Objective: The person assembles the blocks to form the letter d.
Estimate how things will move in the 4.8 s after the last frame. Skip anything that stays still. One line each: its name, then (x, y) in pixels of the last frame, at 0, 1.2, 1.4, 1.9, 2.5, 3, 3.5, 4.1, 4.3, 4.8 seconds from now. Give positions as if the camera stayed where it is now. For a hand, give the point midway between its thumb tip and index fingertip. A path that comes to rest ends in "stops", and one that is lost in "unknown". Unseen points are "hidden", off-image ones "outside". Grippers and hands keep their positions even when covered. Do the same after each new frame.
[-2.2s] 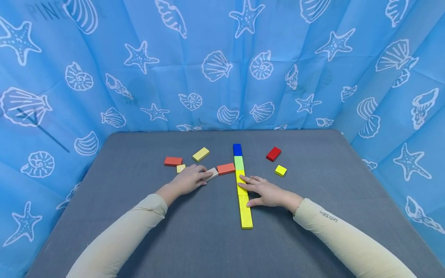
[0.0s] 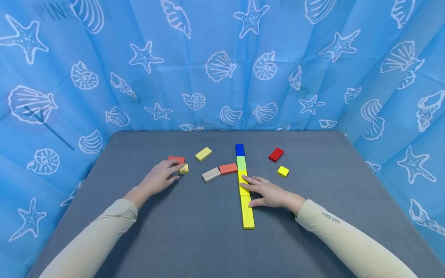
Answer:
orange rectangular block: (177, 160) (177, 161) (177, 161) (175, 163) (172, 166) (174, 176) (180, 181) (183, 186) (186, 187) (193, 188)
left hand: (186, 172) (182, 165) (181, 165) (179, 165) (174, 170) (177, 180) (183, 185) (188, 191) (191, 192) (198, 193)

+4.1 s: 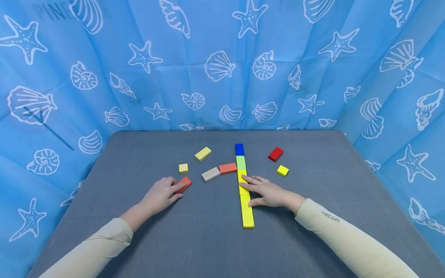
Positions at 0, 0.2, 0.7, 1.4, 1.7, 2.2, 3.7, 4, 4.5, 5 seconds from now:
orange rectangular block: (182, 185) (185, 187) (192, 187) (196, 187) stops
left hand: (188, 191) (190, 192) (198, 193) (203, 192) stops

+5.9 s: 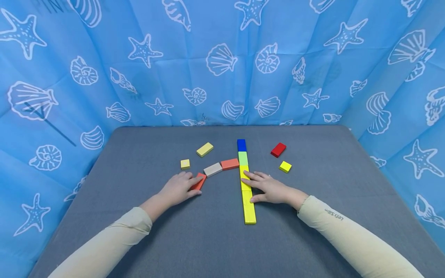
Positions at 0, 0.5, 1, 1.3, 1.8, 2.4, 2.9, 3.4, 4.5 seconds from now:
pale yellow rectangular block: (204, 149) (204, 149) (204, 149) (204, 149) (204, 149) (205, 148) (204, 150) (198, 158) (191, 205)
left hand: (206, 186) (204, 185) (196, 178) (196, 167) (207, 155) (213, 154) (210, 155) (203, 163) (197, 211)

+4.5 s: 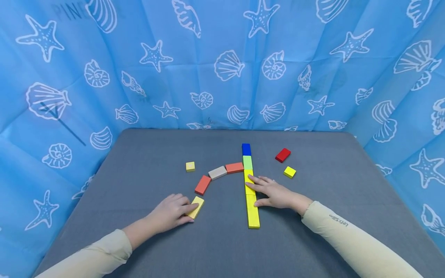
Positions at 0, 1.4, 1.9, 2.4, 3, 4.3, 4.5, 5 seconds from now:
pale yellow rectangular block: (195, 207) (203, 204) stops
left hand: (201, 214) (211, 211) stops

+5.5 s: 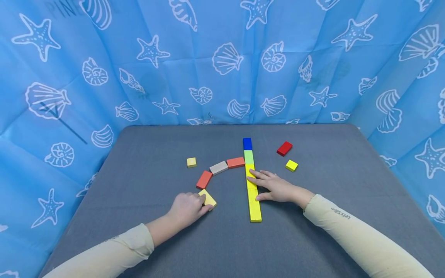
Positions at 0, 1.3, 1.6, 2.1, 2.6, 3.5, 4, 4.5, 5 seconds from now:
red rectangular block: (284, 148) (284, 148) (284, 148) (284, 148) (284, 148) (275, 149) (277, 147) (276, 147) (255, 148)
left hand: (212, 205) (243, 144) (254, 144) (268, 148) (281, 152) (278, 153) (283, 150) (280, 150) (260, 153)

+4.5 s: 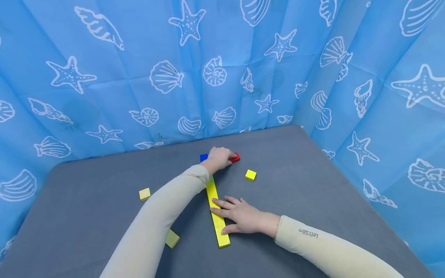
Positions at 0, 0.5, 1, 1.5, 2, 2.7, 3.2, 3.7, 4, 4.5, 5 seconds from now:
red rectangular block: (233, 158) (212, 165) (185, 207) (190, 257) (189, 256) (190, 244) stops
left hand: (238, 160) (217, 169) (191, 211) (194, 259) (195, 272) (195, 261) (196, 259) (197, 258) (198, 259) (197, 256) (158, 205)

